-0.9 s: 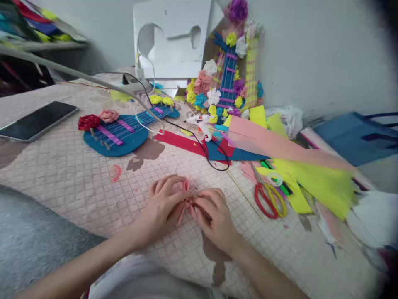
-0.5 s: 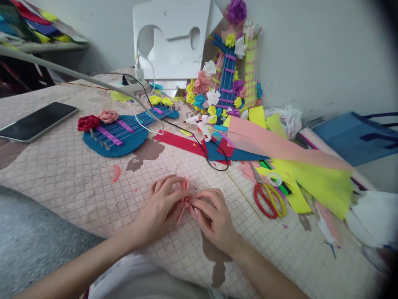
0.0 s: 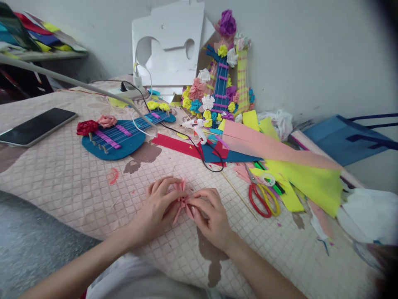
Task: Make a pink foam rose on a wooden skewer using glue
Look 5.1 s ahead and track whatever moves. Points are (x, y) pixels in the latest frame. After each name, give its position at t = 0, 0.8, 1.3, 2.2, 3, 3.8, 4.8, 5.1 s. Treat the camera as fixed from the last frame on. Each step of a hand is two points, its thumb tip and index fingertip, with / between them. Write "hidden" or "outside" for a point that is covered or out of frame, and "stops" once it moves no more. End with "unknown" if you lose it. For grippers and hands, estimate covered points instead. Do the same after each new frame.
left hand: (177, 201)/(190, 196) (176, 201)/(180, 198) (177, 201)/(183, 196) (177, 201)/(189, 196) (176, 201)/(188, 197) (177, 200)/(182, 197) (176, 201)/(188, 193) (177, 201)/(188, 196)

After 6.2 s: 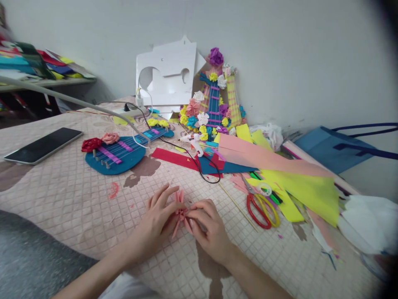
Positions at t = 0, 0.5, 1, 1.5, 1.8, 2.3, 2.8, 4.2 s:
right hand: (194, 221)/(185, 218) (201, 216)/(192, 209) (187, 168)/(189, 169) (186, 159)/(185, 158) (189, 154)/(191, 157) (204, 180)/(202, 182) (207, 187)/(207, 188) (214, 190)/(212, 186)

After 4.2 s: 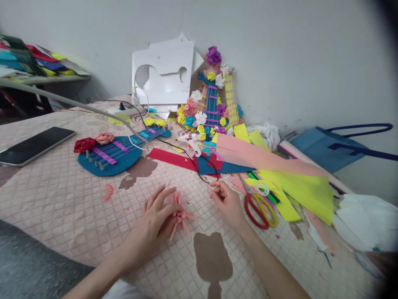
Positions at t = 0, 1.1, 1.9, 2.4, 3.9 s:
pink foam flower: (179, 213) (178, 214) (181, 196) (184, 195) (180, 194)
wooden skewer: (236, 208) (236, 208) (236, 208) (236, 208) (221, 188)
left hand: (172, 215)/(183, 210) (164, 216)/(178, 203) (169, 182)/(177, 181) (175, 204)/(182, 202) (172, 174)/(173, 178)
right hand: (212, 192)/(210, 187) (193, 214)/(191, 209) (193, 212)/(191, 211) (193, 213)/(190, 212) (226, 193)/(225, 195)

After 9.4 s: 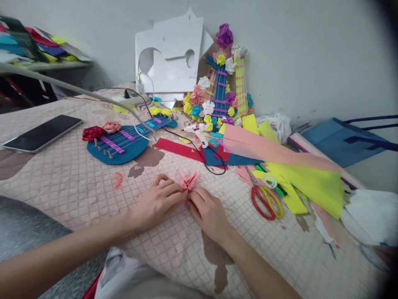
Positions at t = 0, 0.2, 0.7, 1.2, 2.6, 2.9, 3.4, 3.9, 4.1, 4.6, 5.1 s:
pink foam flower: (188, 183) (188, 183) (188, 183) (188, 185) (188, 187) (188, 188) (187, 189) (188, 192) stops
right hand: (189, 201)/(187, 202) (189, 201)/(187, 202) (188, 201)/(187, 201) (189, 201)/(187, 201) (186, 207)/(187, 213) (187, 208)/(187, 210) (189, 202)/(189, 203) (189, 203)/(191, 206) stops

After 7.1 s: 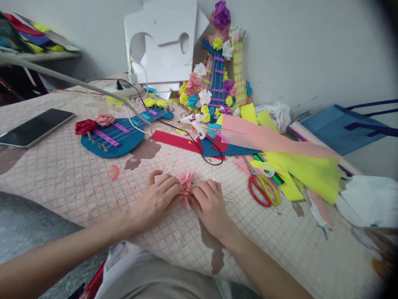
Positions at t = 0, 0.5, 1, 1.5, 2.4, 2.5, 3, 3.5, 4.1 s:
wooden skewer: (202, 196) (202, 196) (202, 195) (201, 196) (200, 197) (200, 197) (198, 197) (198, 198) (194, 199)
right hand: (189, 195)/(191, 198) (190, 194)/(190, 197) (189, 195)/(189, 196) (189, 196)/(188, 197) (184, 201)/(188, 208) (184, 202)/(187, 209) (188, 197)/(189, 199) (188, 197)/(187, 199) (195, 200)/(195, 203)

